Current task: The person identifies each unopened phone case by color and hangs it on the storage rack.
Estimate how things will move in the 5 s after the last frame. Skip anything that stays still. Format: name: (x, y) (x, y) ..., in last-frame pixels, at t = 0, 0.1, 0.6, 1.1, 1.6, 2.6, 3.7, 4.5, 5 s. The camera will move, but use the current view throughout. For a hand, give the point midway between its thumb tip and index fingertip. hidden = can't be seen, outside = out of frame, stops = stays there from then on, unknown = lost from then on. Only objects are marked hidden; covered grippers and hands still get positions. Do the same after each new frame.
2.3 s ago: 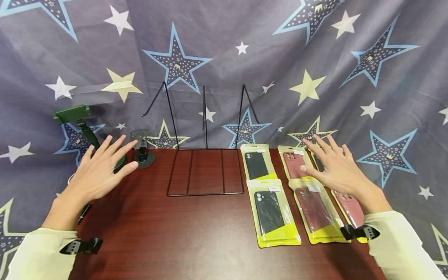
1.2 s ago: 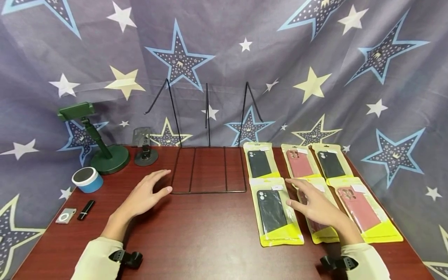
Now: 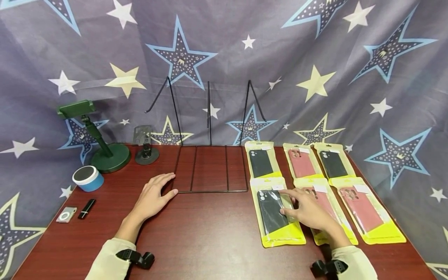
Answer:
black phone case in yellow packet: (276, 212) (276, 212) (278, 210) (279, 205) (279, 201) (257, 186) (218, 173) (210, 162) (210, 147)
right hand: (274, 201) (274, 201) (275, 198) (275, 195) (276, 192) (259, 181) (223, 170) (214, 158) (213, 143)

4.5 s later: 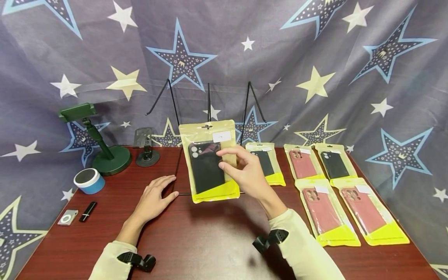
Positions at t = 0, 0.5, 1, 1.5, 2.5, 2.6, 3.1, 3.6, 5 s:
black phone case in yellow packet: (211, 163) (210, 148) (210, 132) (212, 122) (212, 114) stops
right hand: (215, 159) (213, 144) (211, 128) (214, 118) (222, 121) (225, 124) (257, 145) (293, 168) (323, 192)

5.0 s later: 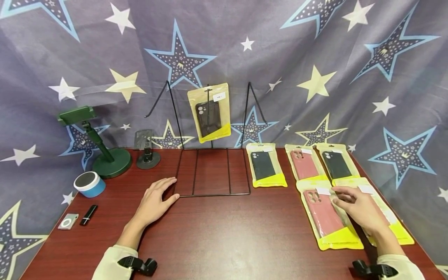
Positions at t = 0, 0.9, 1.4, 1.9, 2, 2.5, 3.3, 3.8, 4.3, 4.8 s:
pink phone case in yellow packet: (327, 214) (328, 219) (329, 217) (327, 215) (327, 216) (319, 201) (293, 174) (279, 166) (270, 160) (265, 157)
right hand: (325, 193) (327, 194) (321, 196) (318, 196) (318, 196) (315, 182) (296, 160) (285, 153) (274, 148) (269, 144)

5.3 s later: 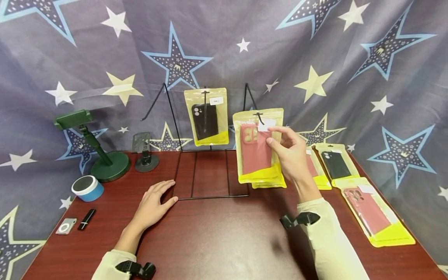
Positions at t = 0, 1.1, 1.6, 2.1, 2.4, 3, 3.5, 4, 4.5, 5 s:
pink phone case in yellow packet: (258, 146) (249, 121) (247, 117) (247, 112) stops
right hand: (263, 134) (252, 110) (251, 107) (259, 121) (276, 133) (321, 169) (355, 186) (357, 191) stops

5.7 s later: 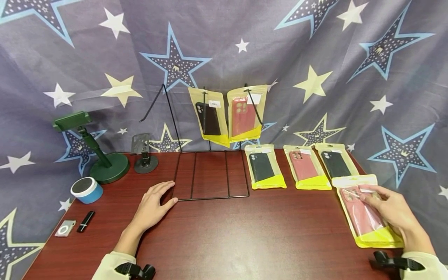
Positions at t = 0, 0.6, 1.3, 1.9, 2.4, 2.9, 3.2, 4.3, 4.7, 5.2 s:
pink phone case in yellow packet: (366, 211) (352, 198) (313, 174) (278, 164) (266, 160) (264, 161) (264, 159) (253, 128) (251, 123) (248, 119)
right hand: (351, 191) (348, 178) (315, 158) (280, 151) (267, 147) (265, 147) (265, 146) (252, 114) (249, 109) (248, 110)

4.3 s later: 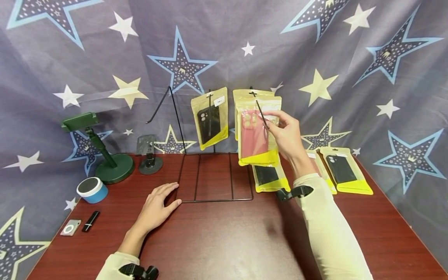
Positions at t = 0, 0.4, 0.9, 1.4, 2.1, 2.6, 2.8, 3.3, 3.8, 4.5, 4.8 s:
pink phone case in yellow packet: (258, 131) (256, 126) (253, 122) stops
right hand: (257, 117) (254, 112) (253, 112) (263, 125) (275, 147) (271, 160) (268, 162) (264, 165) (264, 166) (270, 165) (269, 167)

